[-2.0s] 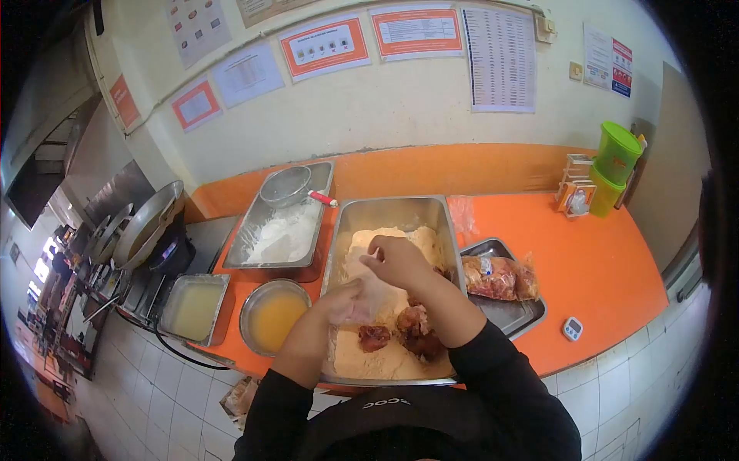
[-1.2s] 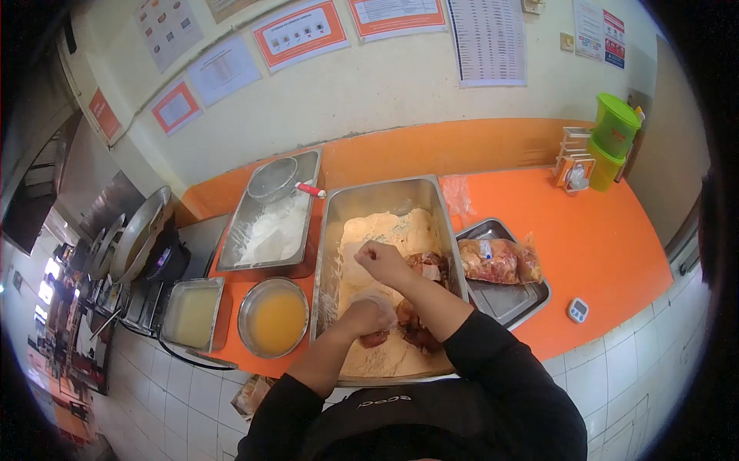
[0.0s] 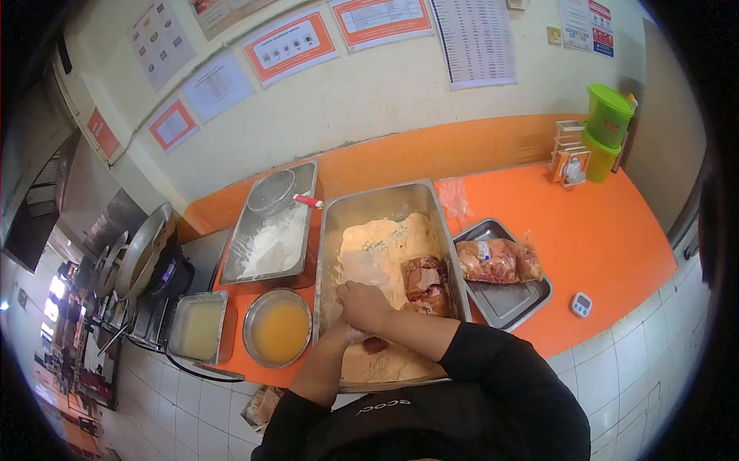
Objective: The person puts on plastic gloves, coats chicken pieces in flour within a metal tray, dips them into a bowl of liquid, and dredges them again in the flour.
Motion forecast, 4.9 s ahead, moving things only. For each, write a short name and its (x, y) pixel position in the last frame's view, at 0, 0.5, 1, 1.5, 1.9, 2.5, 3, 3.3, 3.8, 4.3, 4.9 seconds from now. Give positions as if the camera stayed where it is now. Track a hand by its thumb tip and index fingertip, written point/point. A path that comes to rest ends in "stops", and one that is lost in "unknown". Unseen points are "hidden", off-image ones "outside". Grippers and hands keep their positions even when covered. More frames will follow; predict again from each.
left hand: (359, 292)/(367, 283) (323, 280)/(343, 271) (333, 271)/(352, 259) (324, 270)/(352, 256) (309, 273)/(331, 264) (339, 279)/(345, 278) (341, 292)/(340, 291) (350, 286)/(346, 277) (347, 285)/(351, 292) (342, 286)/(347, 282) (361, 286)/(357, 289)
right hand: (347, 307)/(346, 297) (332, 319)/(340, 308) (330, 319)/(331, 315) (322, 336)/(324, 331) (321, 339)/(322, 335) (336, 298)/(335, 290) (370, 234)/(373, 230) (375, 245)/(382, 244) (369, 261)/(380, 257) (372, 294)/(362, 292) (381, 221)/(355, 232)

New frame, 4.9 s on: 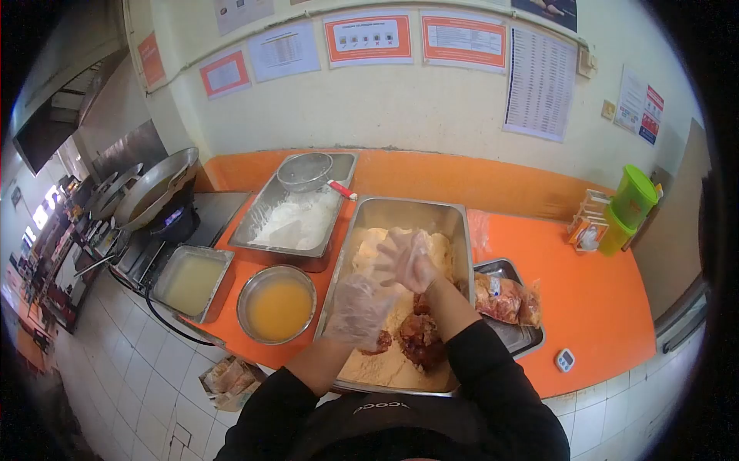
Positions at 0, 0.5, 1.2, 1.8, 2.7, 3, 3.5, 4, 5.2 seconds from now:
small chicken piece: (379, 343) (379, 343) (379, 343) (358, 345) (361, 309) hidden hidden hidden hidden
large chicken piece: (420, 340) (420, 340) (420, 340) (414, 328) (421, 312) (414, 347) stops
left hand: (389, 285)/(382, 288) (400, 309)/(402, 301) (369, 335)/(369, 335) (353, 368)/(350, 361) (400, 317)/(388, 320) (421, 295)/(412, 304) (394, 271)/(384, 273) (399, 278)/(362, 248) (384, 321)/(379, 314)
right hand: (423, 230)/(390, 234) (400, 240)/(382, 243) (399, 326)/(402, 319) (414, 364)/(418, 355) (407, 341)/(408, 337) (441, 331)/(440, 330) (393, 324)/(398, 326) (389, 312)/(396, 313) (415, 307)/(413, 299)

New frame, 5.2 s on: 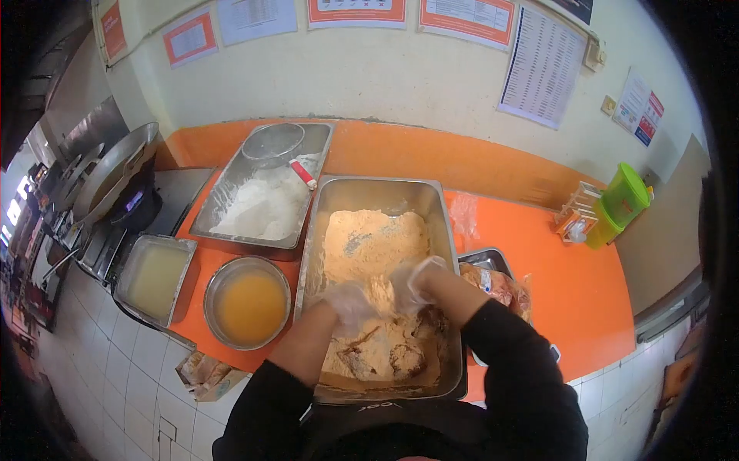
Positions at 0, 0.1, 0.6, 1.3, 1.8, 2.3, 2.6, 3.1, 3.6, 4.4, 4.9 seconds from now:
large chicken piece: (405, 357) (405, 357) (405, 357) (405, 357) (405, 357) (394, 374) hidden hidden hidden hidden hidden
chunky chicken piece: hidden hidden (413, 317) (399, 311) (402, 277) (409, 297) stops
left hand: (368, 323)/(361, 314) (379, 330)/(371, 319) (377, 339)/(373, 326) (365, 339)/(365, 321) (375, 314)/(363, 274) (376, 357)/(365, 367) (354, 356)/(348, 347) (342, 362)/(341, 352) (342, 345)/(342, 335) (352, 360)/(340, 357) (342, 350)/(327, 336)
right hand: (403, 310)/(400, 298) (411, 314)/(401, 299) (413, 309)/(408, 298) (400, 331)/(405, 321) (394, 292)/(401, 272) (391, 359)/(392, 358) (367, 343)/(365, 345) (373, 364)/(375, 358) (388, 353)/(387, 338) (377, 348)/(375, 353) (388, 359)/(403, 359)

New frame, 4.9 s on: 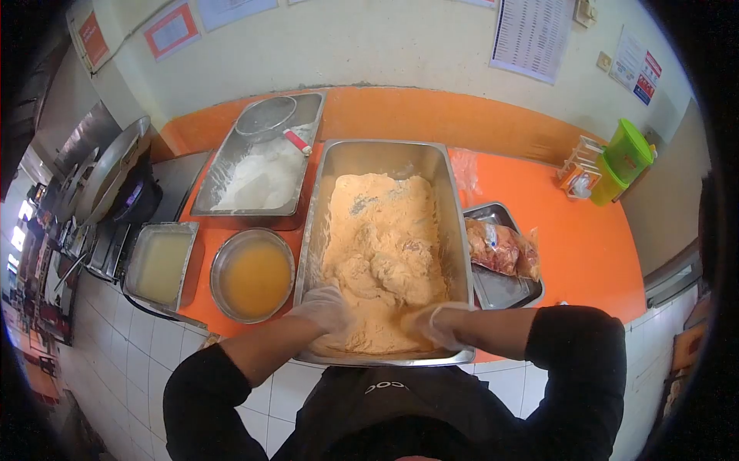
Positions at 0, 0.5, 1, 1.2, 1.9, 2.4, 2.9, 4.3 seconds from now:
left hand: (349, 313)/(334, 300) (361, 319)/(361, 316) (376, 264)/(365, 262) (371, 294)/(364, 288) (365, 259)/(355, 256) (364, 267)/(353, 262) (355, 222)/(348, 225) (371, 263)/(364, 254)
right hand: (395, 317)/(411, 317) (365, 325)/(369, 329) (404, 261)/(402, 257) (410, 280)/(407, 277) (422, 258)/(414, 257) (384, 275)/(383, 271) (399, 228)/(403, 231) (392, 232)/(394, 231)

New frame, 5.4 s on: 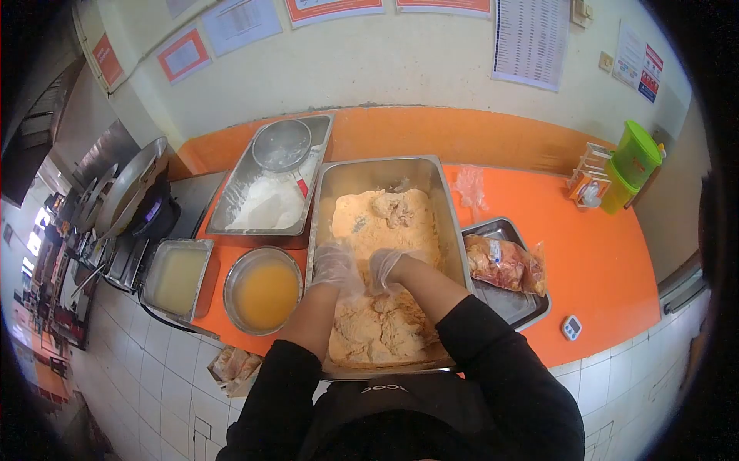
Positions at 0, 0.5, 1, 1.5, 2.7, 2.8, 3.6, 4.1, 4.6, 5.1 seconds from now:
left hand: (355, 263)/(346, 252) (355, 280)/(352, 273) (375, 263)/(360, 265) (357, 325)/(356, 315) (360, 257)/(354, 253) (365, 251)/(359, 249) (345, 289)/(344, 284) (355, 279)/(356, 275) (364, 239)/(356, 228) (380, 298)/(372, 291)
right hand: (382, 284)/(383, 278) (400, 259)/(402, 253) (391, 262)/(403, 255) (412, 273)/(412, 270) (395, 288)/(405, 283) (387, 290)/(394, 285) (384, 286)/(382, 279) (387, 287)/(388, 279) (405, 329)/(405, 318) (420, 262)/(423, 255)

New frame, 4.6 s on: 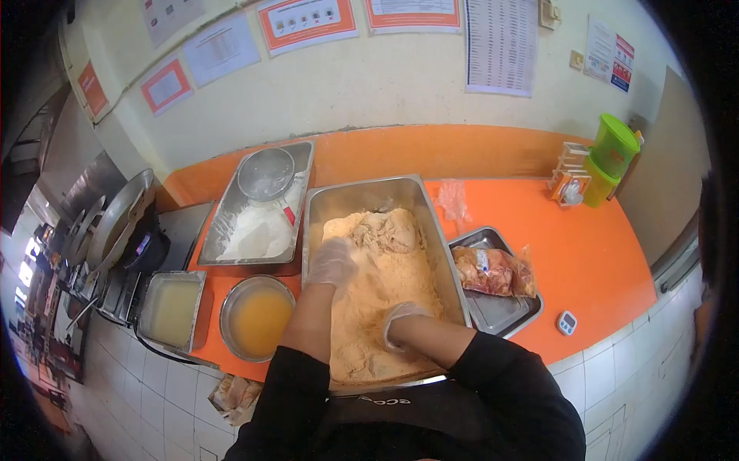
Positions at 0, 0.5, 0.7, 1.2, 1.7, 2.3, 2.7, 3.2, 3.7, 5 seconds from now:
left hand: (354, 261)/(345, 251) (374, 317)/(366, 311) (381, 362)/(375, 354) (380, 357)/(381, 350) (373, 323)/(357, 320) (352, 310)/(353, 309) (361, 293)/(348, 260) (356, 271)/(336, 261) (358, 276)/(331, 247) (379, 311)/(378, 307)
right hand: (401, 344)/(401, 333) (410, 279)/(412, 272) (396, 264)/(398, 256) (410, 349)/(407, 342) (407, 312)/(409, 307) (378, 305)/(382, 298) (376, 298)/(383, 296) (367, 298)/(376, 291) (356, 300)/(367, 304) (395, 299)/(396, 288)

